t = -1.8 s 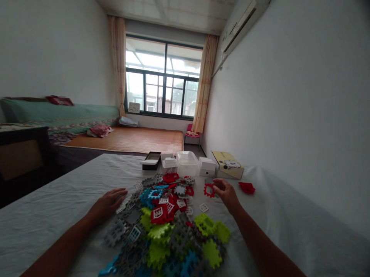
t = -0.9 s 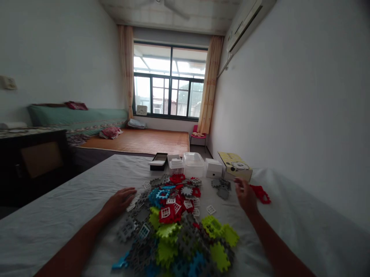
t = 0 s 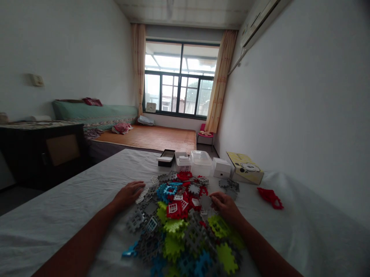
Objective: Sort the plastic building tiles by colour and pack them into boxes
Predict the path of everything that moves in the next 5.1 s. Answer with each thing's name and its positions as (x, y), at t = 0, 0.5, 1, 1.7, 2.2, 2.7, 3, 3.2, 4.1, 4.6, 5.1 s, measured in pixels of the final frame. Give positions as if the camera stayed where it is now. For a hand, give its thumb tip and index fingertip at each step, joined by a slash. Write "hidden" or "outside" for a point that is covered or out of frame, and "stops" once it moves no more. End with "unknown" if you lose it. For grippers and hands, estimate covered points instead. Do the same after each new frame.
grey square tile: (206, 202) (207, 203) (213, 191) (232, 192) (230, 193) (238, 189) stops
white window insert: (195, 202) (195, 202) (195, 202) (195, 202) (195, 202) (195, 202) (201, 202) (202, 204) (205, 208) stops
red gear-edged tile: hidden hidden hidden hidden hidden hidden (195, 203) (202, 202) (227, 184) (279, 202) (278, 200)
right hand: (212, 197)/(210, 198) (209, 211)/(208, 198) (220, 190)/(218, 190) (232, 194)/(233, 188) (235, 192)/(233, 188) (204, 204)/(200, 200) (203, 208)/(200, 202) (208, 197)/(205, 192) (232, 184)/(230, 184) (292, 201)/(289, 198) (254, 184)/(254, 178)

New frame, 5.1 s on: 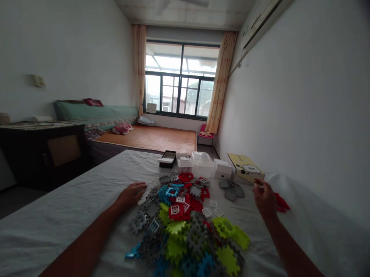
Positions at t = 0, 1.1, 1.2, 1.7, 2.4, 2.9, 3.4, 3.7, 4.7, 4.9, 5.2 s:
grey gear-edged tile: (195, 191) (267, 187) (277, 190) (272, 195) (272, 197) (272, 197) (272, 197) hidden hidden hidden hidden
grey open-frame tile: hidden hidden hidden (204, 182) (204, 182) (196, 183) (224, 186) (274, 185) (235, 192) (234, 195) hidden
right hand: (256, 186)/(255, 181) (274, 189)/(279, 189) (282, 194)/(286, 195) (276, 190)/(282, 186) (221, 198)/(218, 195) (200, 189)/(196, 189) (228, 184)/(227, 183) (277, 187)/(279, 186) (244, 189)/(243, 189) (246, 188)/(245, 187) (231, 201)/(227, 197)

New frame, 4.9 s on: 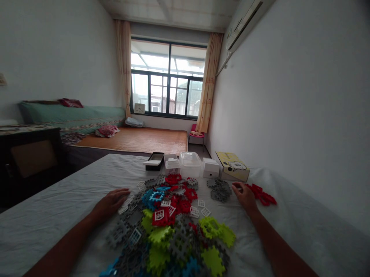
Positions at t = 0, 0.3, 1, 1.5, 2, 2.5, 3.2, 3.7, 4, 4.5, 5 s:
red building tile: hidden hidden (191, 194) (190, 197) (220, 178) (254, 190) (253, 195) (253, 195) hidden hidden hidden
red building tile: hidden hidden hidden hidden hidden hidden (185, 198) (185, 198) (235, 184) (249, 189) (250, 194)
right hand: (231, 186)/(231, 184) (218, 200)/(214, 196) (208, 195)/(205, 191) (199, 202)/(194, 200) (222, 185)/(220, 182) (259, 192)/(258, 190) (197, 204)/(192, 201) (192, 199)/(189, 198) (238, 184)/(240, 181) (251, 188)/(250, 183) (214, 197)/(214, 199)

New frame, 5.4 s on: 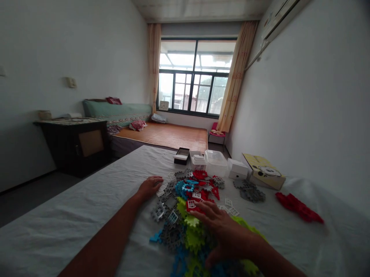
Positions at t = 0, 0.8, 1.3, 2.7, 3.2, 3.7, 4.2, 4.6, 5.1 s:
heap of mixed plastic tiles: (194, 218) (193, 214) (190, 216) (194, 205) (192, 207) stops
grey building tile: hidden hidden hidden hidden (210, 185) (252, 189) stops
lime green square tile: hidden hidden hidden hidden hidden (220, 203) (221, 204) (243, 193) (344, 249)
left hand: (161, 184)/(164, 182) (165, 181)/(168, 179) (174, 186)/(176, 179) (167, 180)/(173, 180) (166, 178)/(170, 178) (165, 177)/(168, 178) stops
right hand: (209, 264)/(192, 213) (232, 218)/(229, 191) (223, 236)/(215, 211) (218, 177)/(216, 175) (216, 191)/(214, 191) (257, 187)/(257, 185) (219, 210)/(221, 208) (248, 190)/(244, 190) (364, 249)/(362, 249)

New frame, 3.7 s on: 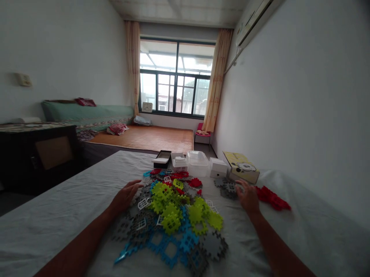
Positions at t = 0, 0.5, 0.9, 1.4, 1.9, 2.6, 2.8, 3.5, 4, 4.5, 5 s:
lime green square tile: (201, 206) (201, 207) (222, 193) (309, 233) (313, 238) (313, 238) (313, 238) (313, 238) hidden hidden hidden
lime green building tile: (214, 220) (214, 220) (214, 220) (214, 220) (215, 220) (304, 222) (310, 230) (310, 230) (310, 230) hidden hidden
lime green building tile: hidden hidden (202, 207) (202, 207) (202, 207) (202, 207) (202, 207) (204, 212) (249, 190) (273, 206) (312, 232)
right hand: (235, 185)/(235, 182) (197, 215)/(199, 212) (226, 189)/(224, 189) (323, 230)/(322, 231) (217, 231)/(215, 214) (299, 216)/(304, 215) (240, 208)/(237, 199) (210, 218)/(209, 213) (249, 193)/(252, 194) (287, 203)/(293, 203) (209, 227)/(203, 211)

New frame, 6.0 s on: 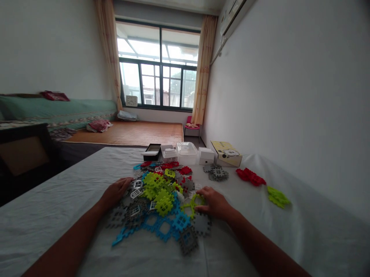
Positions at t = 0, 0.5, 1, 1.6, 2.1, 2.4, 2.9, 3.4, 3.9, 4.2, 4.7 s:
lime green open-frame tile: (197, 202) (232, 180) (258, 195) (290, 214) (290, 214) (290, 214) (290, 214) (290, 214) (290, 214) (290, 214) hidden
white window insert: hidden hidden hidden (178, 198) (191, 198) (217, 190) (216, 194) (216, 199) (216, 204) stops
lime green gear-edged tile: (164, 202) (164, 202) (164, 202) (164, 202) (164, 202) (164, 202) (164, 202) (164, 202) (161, 204) (162, 208) (281, 197)
right hand: (198, 207)/(195, 195) (231, 178)/(228, 176) unknown

